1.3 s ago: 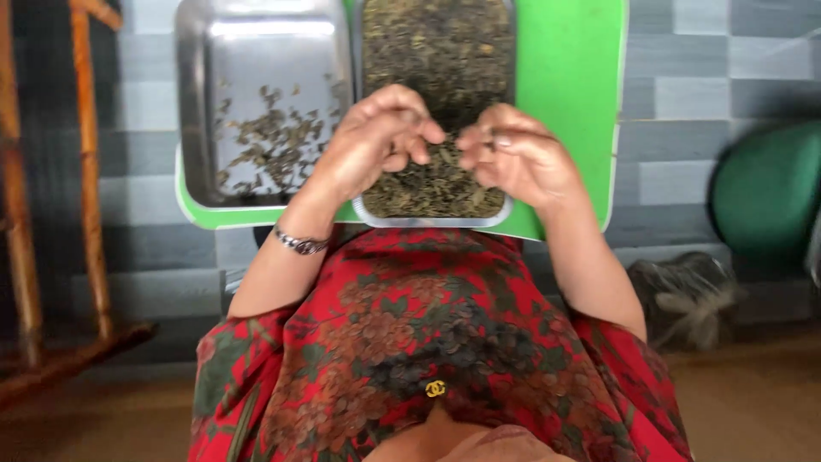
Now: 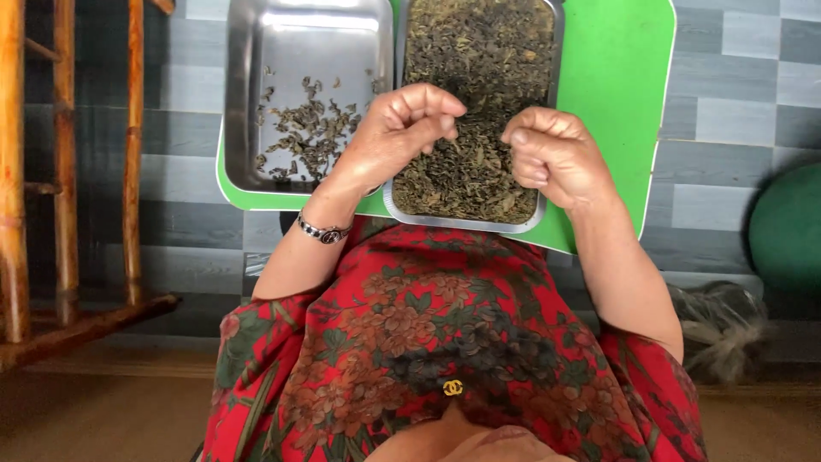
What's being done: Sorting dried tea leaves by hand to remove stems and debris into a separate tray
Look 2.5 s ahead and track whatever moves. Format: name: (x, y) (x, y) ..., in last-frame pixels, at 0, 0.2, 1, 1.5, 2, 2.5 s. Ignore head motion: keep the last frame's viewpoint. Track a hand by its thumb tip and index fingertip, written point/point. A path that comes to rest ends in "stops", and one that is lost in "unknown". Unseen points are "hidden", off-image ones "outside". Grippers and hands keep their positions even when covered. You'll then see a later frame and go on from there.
pinch of dried tea leaves: hidden hidden (479, 152) (450, 162) (458, 159) (483, 141)
left hand: (450, 119)/(462, 115) (431, 104)/(449, 101) (439, 140)/(436, 132) (434, 124)/(432, 127) (437, 117)/(447, 122) (465, 140)/(474, 123)
right hand: (512, 139)/(508, 139) (517, 127)/(513, 132) (486, 148)/(481, 133) (456, 170)/(449, 155) (467, 155)/(456, 155) (495, 147)/(491, 145)

